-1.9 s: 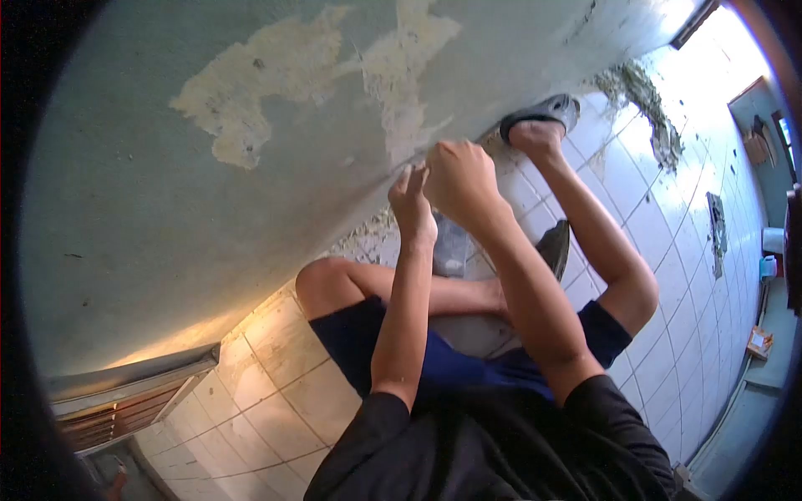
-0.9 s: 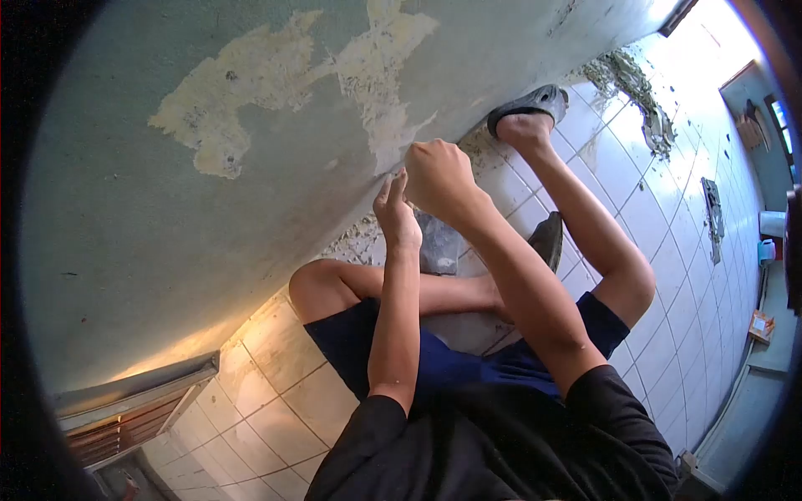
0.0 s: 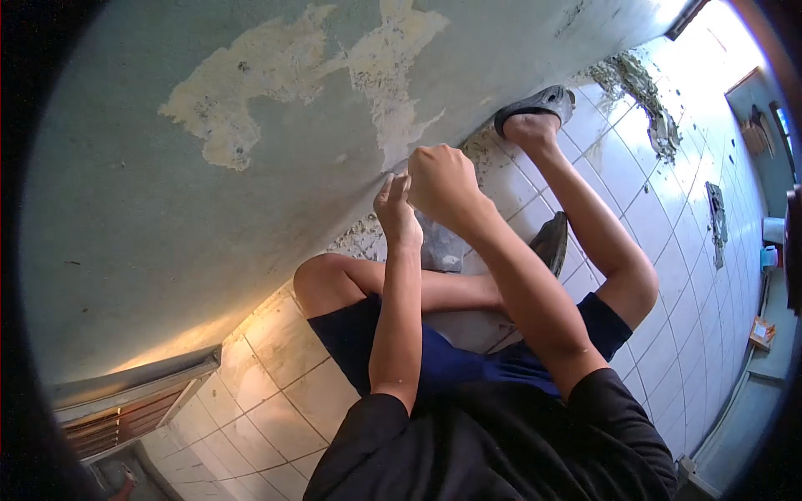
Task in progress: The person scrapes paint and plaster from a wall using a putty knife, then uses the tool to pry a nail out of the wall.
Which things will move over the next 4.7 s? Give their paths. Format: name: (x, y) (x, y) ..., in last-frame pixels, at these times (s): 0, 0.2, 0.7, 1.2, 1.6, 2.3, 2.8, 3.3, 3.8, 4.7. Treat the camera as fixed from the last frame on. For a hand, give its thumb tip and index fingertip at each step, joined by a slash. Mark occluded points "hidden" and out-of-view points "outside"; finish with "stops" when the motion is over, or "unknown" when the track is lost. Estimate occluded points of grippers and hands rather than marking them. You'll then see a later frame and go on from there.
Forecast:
metal putty knife: (401, 169) (397, 176) (399, 170) (425, 185) (420, 169) (442, 145) (436, 143) (439, 136) (463, 110) (441, 133)
left hand: (406, 172)/(412, 176) (402, 178)/(410, 179) (399, 171)/(408, 167) (423, 179)/(429, 181) (415, 171)/(416, 168) (446, 143)/(436, 147) (442, 142)/(432, 145) (444, 135)/(435, 140) (468, 112)/(459, 115) (443, 134)/(437, 139)
right hand: (421, 183)/(424, 181) (414, 188)/(416, 185) (417, 176)/(419, 173) (426, 211)/(435, 198) (429, 191)/(430, 178) (442, 186)/(424, 192) (439, 186)/(425, 199) (439, 183)/(420, 189) (455, 165)/(437, 165) (446, 182)/(422, 187)

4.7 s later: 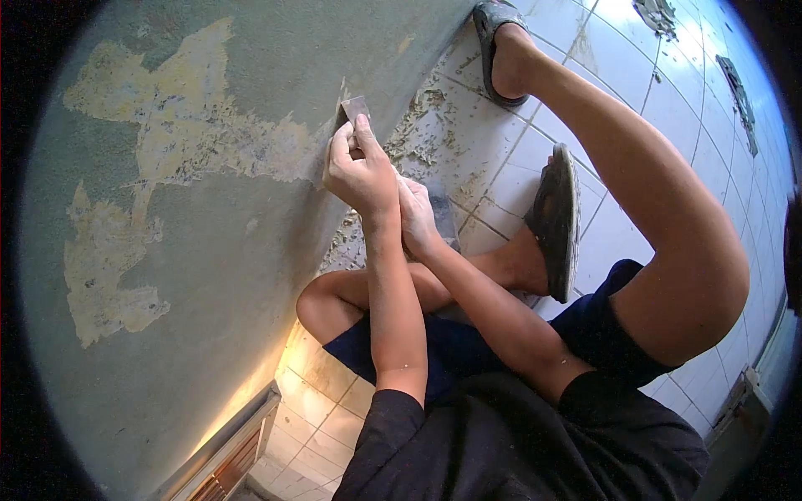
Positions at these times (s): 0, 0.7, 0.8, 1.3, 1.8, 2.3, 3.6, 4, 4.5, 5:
metal putty knife: (360, 116) (384, 74) (372, 102) (365, 115) (366, 99) (361, 94) (360, 128) (359, 113) (366, 113) (359, 107)
left hand: (359, 119)/(358, 126) (390, 74)/(385, 84) (377, 100)/(376, 111) (364, 116)/(365, 125) (369, 101)/(370, 111) (363, 96)/(363, 108) (362, 131)/(365, 145) (359, 113)/(361, 128) (365, 113)/(372, 129) (358, 110)/(367, 126)
right hand: (393, 170)/(368, 187) (418, 132)/(392, 150) (406, 150)/(385, 165) (392, 159)/(373, 175) (397, 145)/(382, 168) (393, 141)/(375, 162) (391, 169)/(377, 190) (389, 156)/(375, 177) (400, 154)/(385, 177) (395, 147)/(380, 173)

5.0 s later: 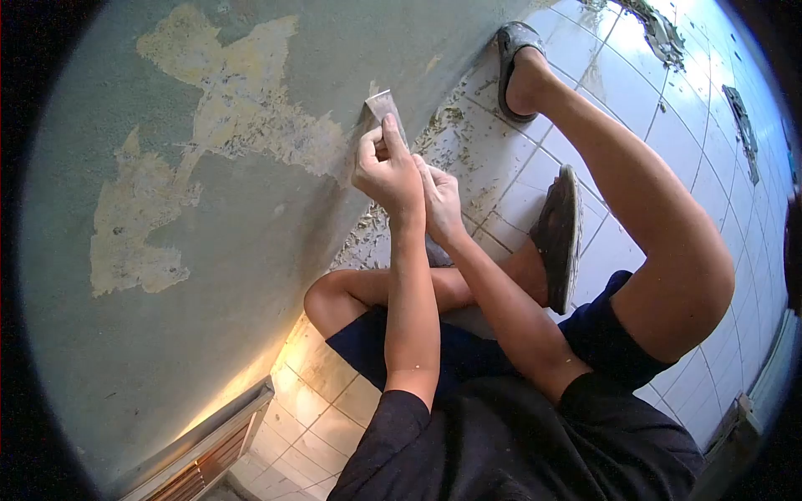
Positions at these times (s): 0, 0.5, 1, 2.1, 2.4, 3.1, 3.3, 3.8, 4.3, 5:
metal putty knife: (388, 115) (389, 104) (394, 82) (389, 55) (383, 143) (379, 138) (375, 91) (382, 141) (379, 137) (374, 144)
left hand: (389, 117)/(395, 133) (387, 105)/(391, 125) (395, 83)/(400, 104) (390, 53)/(395, 74) (385, 143)/(386, 160) (380, 138)/(381, 154) (380, 97)/(380, 113) (382, 141)/(385, 157) (379, 137)/(382, 153) (375, 145)/(377, 161)
right hand: (418, 155)/(401, 178) (419, 148)/(403, 172) (426, 131)/(411, 162) (421, 109)/(401, 140) (411, 185)/(396, 201) (406, 179)/(390, 196) (404, 146)/(388, 168) (407, 180)/(393, 200) (406, 178)/(390, 195) (401, 185)/(388, 205)

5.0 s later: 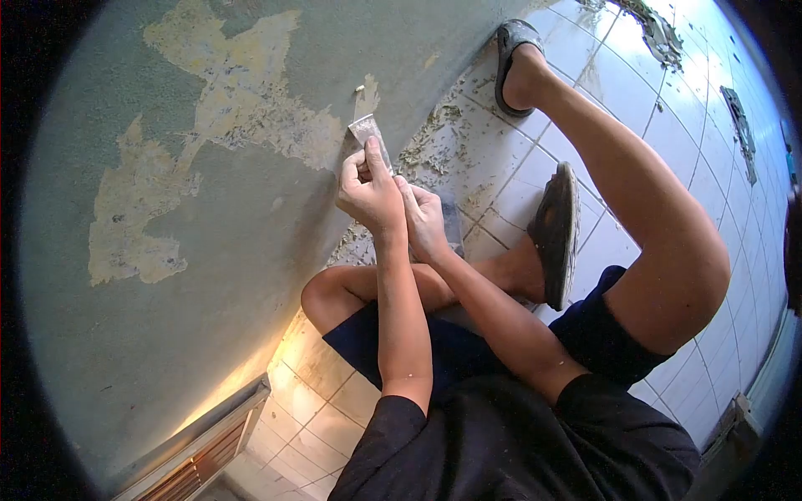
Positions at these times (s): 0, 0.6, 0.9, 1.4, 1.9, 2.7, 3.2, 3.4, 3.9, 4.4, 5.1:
metal putty knife: (372, 139) (397, 69) (383, 127) (382, 118) (395, 68) (381, 105) (380, 63) (404, 27) (383, 102) (384, 93) (376, 132)
left hand: (373, 139)/(375, 156) (401, 69)/(399, 90) (386, 128)/(386, 144) (386, 119)/(387, 135) (397, 71)/(399, 90) (384, 104)/(386, 126) (390, 68)/(388, 85) (411, 34)/(403, 57) (394, 109)/(386, 122) (391, 96)/(388, 112) (383, 139)/(377, 152)
right hand: (398, 180)/(386, 200) (427, 119)/(404, 150) (410, 168)/(393, 190) (414, 159)/(397, 182) (430, 113)/(415, 149) (410, 146)/(400, 175) (414, 117)/(390, 147) (436, 95)/(403, 120) (414, 146)/(393, 171) (413, 138)/(394, 168) (398, 159)/(394, 177)

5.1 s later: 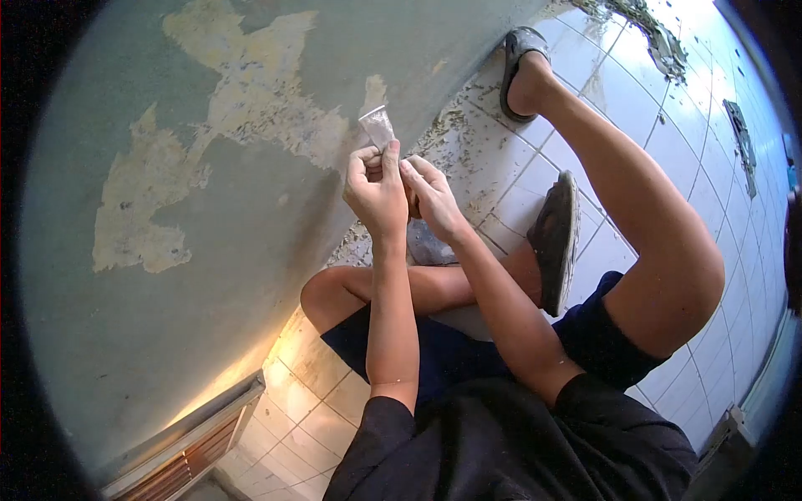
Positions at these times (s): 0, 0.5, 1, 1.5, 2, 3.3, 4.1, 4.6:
metal putty knife: (383, 134) (369, 149) (368, 141) (408, 106) (364, 149) (368, 136) (405, 115) (379, 124)
left hand: (390, 141)/(383, 154) (369, 155)/(372, 162) (366, 147)/(368, 153) (410, 112)/(411, 124) (361, 155)/(365, 162) (368, 140)/(371, 151) (404, 118)/(406, 128) (378, 128)/(382, 138)
right hand: (404, 161)/(399, 180) (387, 184)/(381, 159) (381, 179)/(376, 154) (419, 147)/(417, 122) (375, 188)/(376, 160) (381, 175)/(382, 148) (414, 151)/(418, 125) (390, 162)/(391, 134)

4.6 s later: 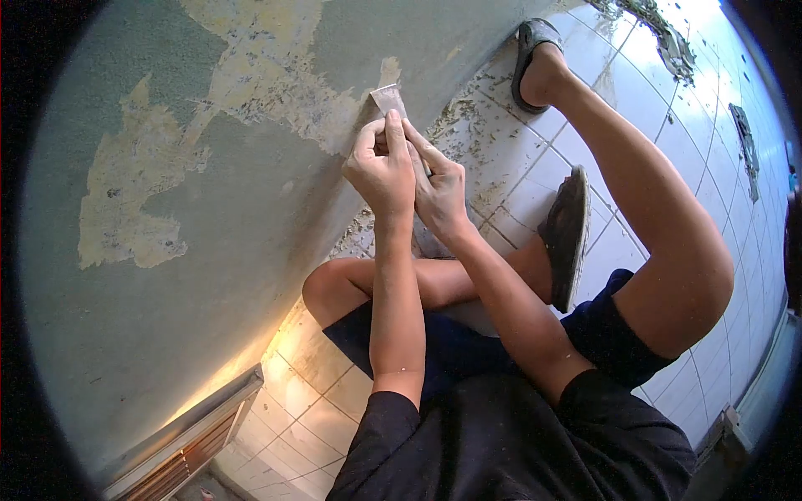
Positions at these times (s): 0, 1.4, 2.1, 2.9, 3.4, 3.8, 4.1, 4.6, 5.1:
metal putty knife: (393, 109) (389, 106) (390, 94) (395, 70) (382, 117) (387, 88) (392, 76) (377, 111) (378, 100)
left hand: (393, 113)/(395, 124) (389, 110)/(392, 120) (391, 96)/(393, 111) (395, 74)/(396, 89) (382, 121)/(387, 135) (388, 93)/(391, 106) (395, 79)/(397, 97) (373, 112)/(380, 127) (379, 103)/(385, 123)
right hand: (403, 149)/(405, 120) (401, 146)/(402, 118) (402, 137)/(405, 107) (404, 118)/(408, 85) (396, 160)/(397, 132) (397, 134)/(400, 105) (407, 126)/(410, 98) (388, 154)/(390, 123) (393, 146)/(395, 116)

